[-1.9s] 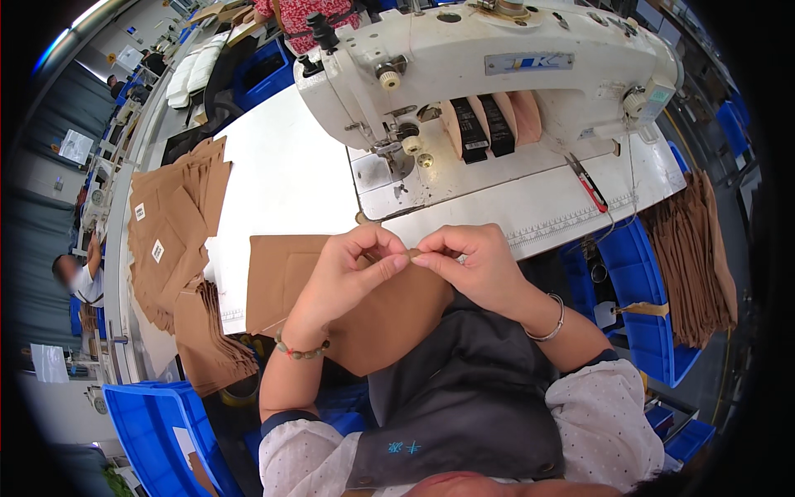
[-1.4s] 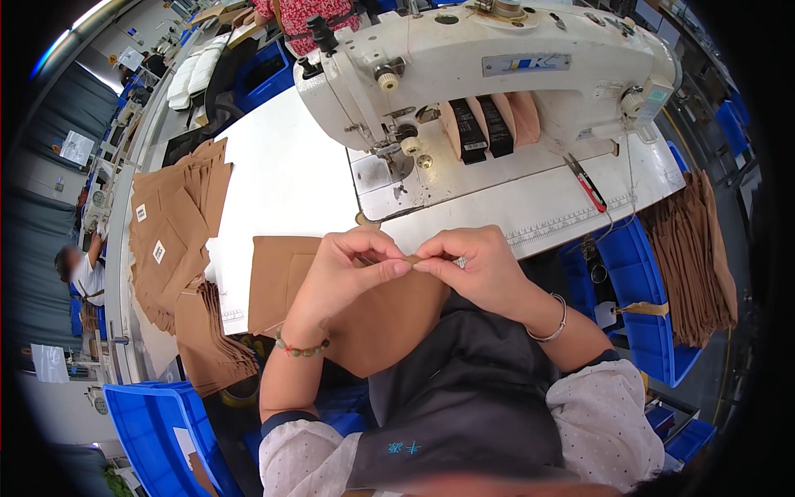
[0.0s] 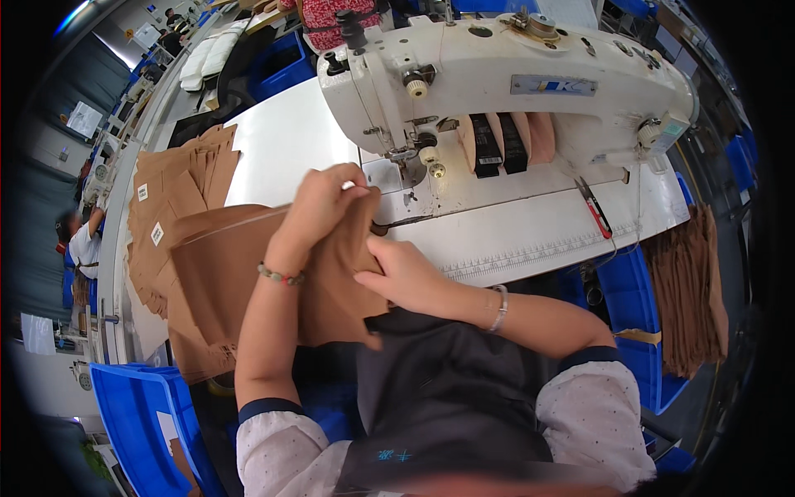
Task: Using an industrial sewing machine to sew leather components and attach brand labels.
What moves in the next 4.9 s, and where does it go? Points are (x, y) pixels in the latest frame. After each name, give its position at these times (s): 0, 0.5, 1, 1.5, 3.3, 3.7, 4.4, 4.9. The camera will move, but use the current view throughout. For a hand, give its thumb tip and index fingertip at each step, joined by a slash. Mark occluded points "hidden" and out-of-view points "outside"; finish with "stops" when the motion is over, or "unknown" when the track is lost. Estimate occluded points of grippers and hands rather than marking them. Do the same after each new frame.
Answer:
brown fabric panel: (292, 280) (333, 265) (338, 270) (343, 275) (342, 261) (339, 266) (340, 272) (333, 272)
left hand: (360, 191)/(358, 188) (396, 198)/(392, 194) (399, 197)/(389, 196) (401, 195)/(391, 195) (402, 178)/(398, 159) (390, 185)/(379, 169) (380, 191)/(363, 197) (288, 221)/(270, 211)
right hand: (359, 272)/(375, 264) (419, 221)/(417, 217) (423, 229)/(413, 216) (428, 227)/(418, 211) (426, 215)/(433, 217) (425, 229)/(425, 222) (427, 245)/(425, 233) (430, 266)/(419, 249)

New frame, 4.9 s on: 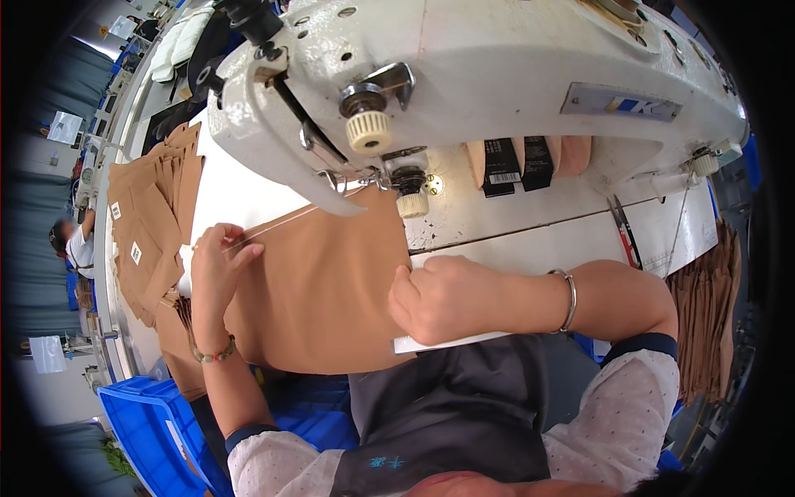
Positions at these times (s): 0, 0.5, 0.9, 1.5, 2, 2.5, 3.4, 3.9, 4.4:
brown fabric panel: (318, 283) (316, 281) (313, 277) (296, 278) (292, 277) (290, 264) stops
black barcode label: (501, 165) (501, 165) (501, 165) (501, 165) (501, 165) (501, 165) (419, 237) (398, 257) (414, 267)
black printed label: (537, 163) (537, 163) (537, 163) (537, 163) (537, 163) (537, 163) (537, 163) (538, 156) (432, 250)
left hand: (258, 241)/(238, 230) (249, 228)/(234, 229) (242, 221)/(226, 215) (365, 268)/(387, 239) (367, 257)/(392, 228) (366, 240)/(388, 217) (415, 246)/(428, 250) (406, 242)/(416, 240) (415, 247)/(429, 247)
right hand: (420, 299)/(407, 281) (425, 312)/(412, 292) (415, 310)/(408, 297) (418, 316)/(411, 299) (420, 304)/(415, 285) (417, 287)/(415, 276) (440, 285)/(438, 277) (551, 171)/(545, 158) (457, 284)/(460, 280)

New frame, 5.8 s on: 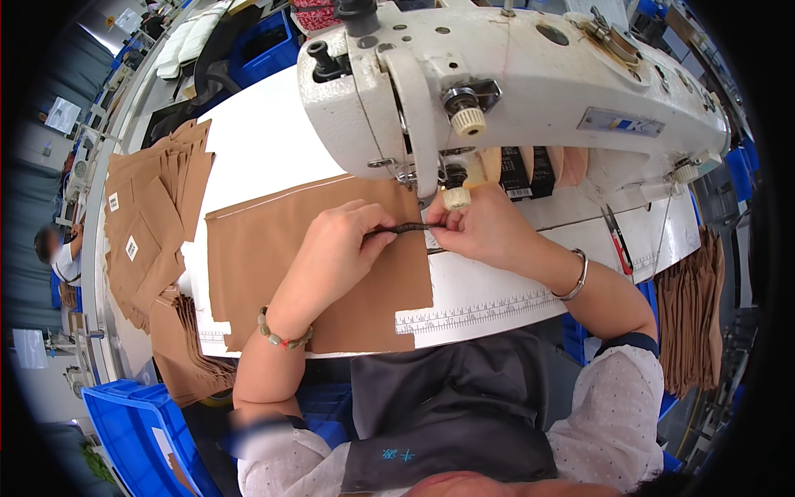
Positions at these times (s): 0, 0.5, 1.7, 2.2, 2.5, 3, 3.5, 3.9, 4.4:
brown fabric panel: (304, 261) (304, 261) (321, 272) (320, 276) (322, 278) (324, 279) (327, 278) (318, 273) (324, 271)
black barcode label: (400, 229) (383, 269) (395, 233) (399, 232) (399, 233) (399, 233) (392, 235) (379, 234) (383, 233)
black printed label: (402, 229) (386, 270) hidden hidden hidden hidden hidden hidden hidden
left hand: (387, 237)/(385, 225) (380, 269)/(376, 263) (393, 224)/(389, 222) (392, 223)/(388, 221) (393, 223)/(388, 222) (393, 222)/(389, 221) (396, 220)/(392, 219) (338, 212)/(316, 193) (295, 213)/(301, 198)
right hand: (435, 234)/(435, 224) (431, 305)/(440, 286) (441, 211)/(454, 208) (437, 259)/(431, 252) (442, 299)/(428, 285) (440, 296)/(428, 282) (441, 247)/(424, 237) stops

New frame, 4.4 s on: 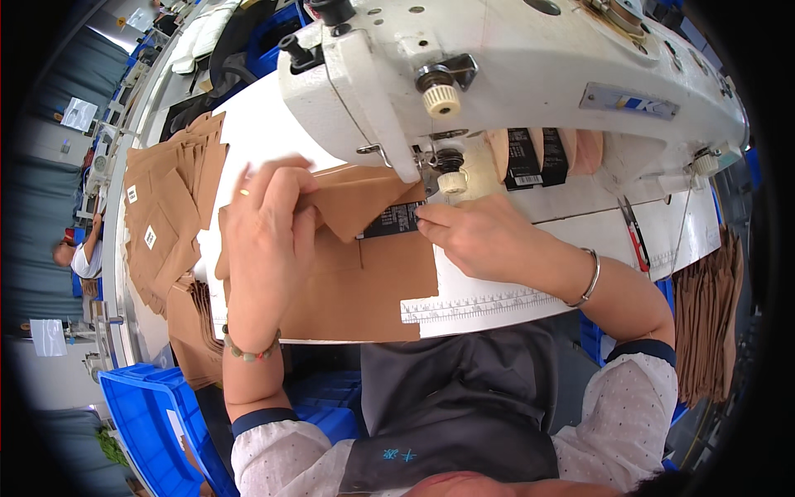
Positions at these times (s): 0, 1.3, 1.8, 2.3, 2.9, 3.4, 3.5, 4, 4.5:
brown fabric panel: (333, 258) (319, 254) (318, 235) (318, 222) (316, 226) (309, 212) (308, 207) (300, 195) (300, 195)
left hand: (299, 201)/(304, 187) (403, 249)/(417, 223) (411, 221)/(419, 196) (387, 240)/(403, 208) (397, 250)/(415, 242) (387, 232)/(416, 220) (388, 222)/(414, 210) (378, 194)/(400, 181) (380, 194)/(405, 178)
right hand: (447, 240)/(429, 228) (453, 236)/(438, 226) (457, 219)/(444, 206) (456, 214)/(448, 208) (455, 254)/(432, 248) (450, 229)/(444, 226) (447, 219)/(442, 215) (449, 211)/(446, 207) (446, 220)/(438, 210)

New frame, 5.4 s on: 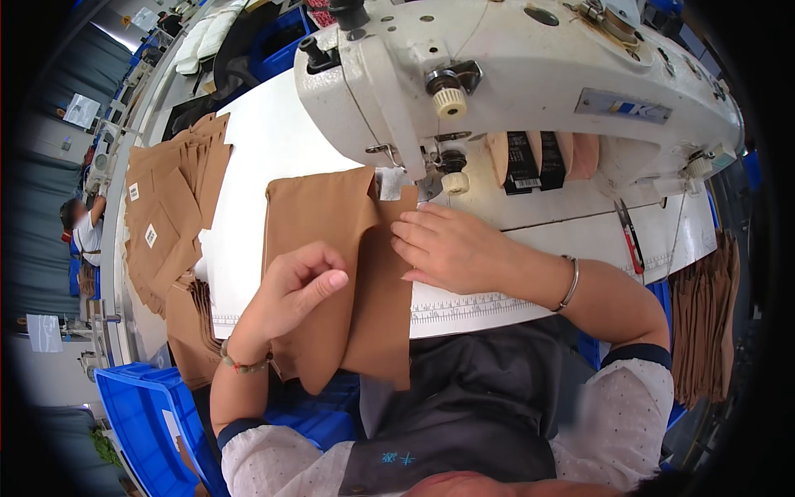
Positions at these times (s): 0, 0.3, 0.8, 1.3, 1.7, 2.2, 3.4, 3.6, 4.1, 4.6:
brown fabric panel: (338, 267) (345, 279) (353, 271) (356, 276) (359, 283) (359, 290) (358, 298) (363, 296) stops
left hand: (347, 271)/(337, 273) (386, 219)/(377, 208) (398, 211)/(387, 200) (403, 206)/(392, 199) (404, 207)/(412, 195) (404, 207)/(409, 195) (410, 387)/(425, 383) (416, 384)/(429, 380) (416, 380)/(427, 382) (269, 345)/(285, 340)
right hand: (412, 279)/(401, 247) (427, 262)/(420, 250) (430, 258)/(426, 249) (439, 253)/(440, 247) (440, 253)/(441, 246) (446, 250)/(430, 236) (439, 385)/(435, 385) (443, 388)/(437, 390) (456, 390)/(458, 382) (449, 399)/(453, 392)

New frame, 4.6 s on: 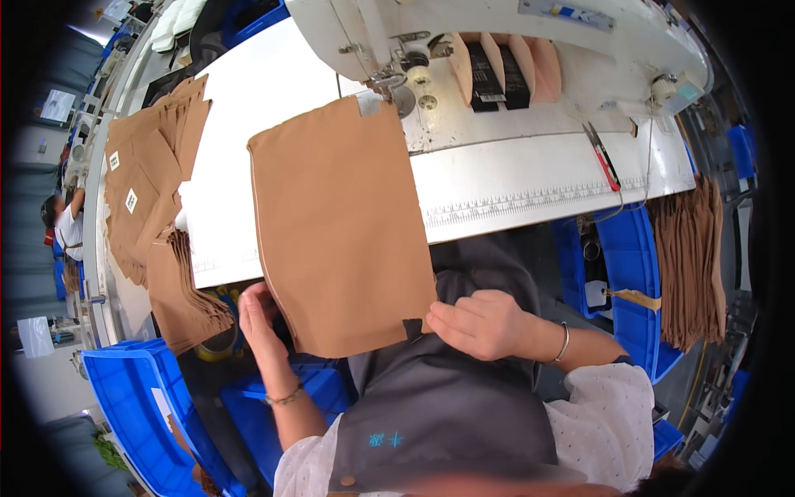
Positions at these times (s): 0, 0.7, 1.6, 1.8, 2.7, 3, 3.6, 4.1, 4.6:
brown fabric panel: (343, 230) (338, 208) (333, 162) (331, 150) (320, 129) (314, 119) (312, 122) (301, 109) (287, 99)
left hand: (250, 290)/(266, 285) (265, 254)/(265, 271) (262, 191)/(256, 207) (262, 176)/(256, 192) (276, 137)/(267, 130) (368, 160)/(384, 144) (369, 164)/(384, 146) (366, 153)/(387, 132) (352, 122)/(375, 106)
right hand: (437, 326)/(440, 315) (447, 294)/(437, 285) (433, 218)/(426, 208) (420, 203)/(420, 190) (414, 155)/(415, 153) (459, 169)/(461, 165) (436, 160)/(414, 151) (429, 149)/(414, 143) (422, 142)/(428, 140)

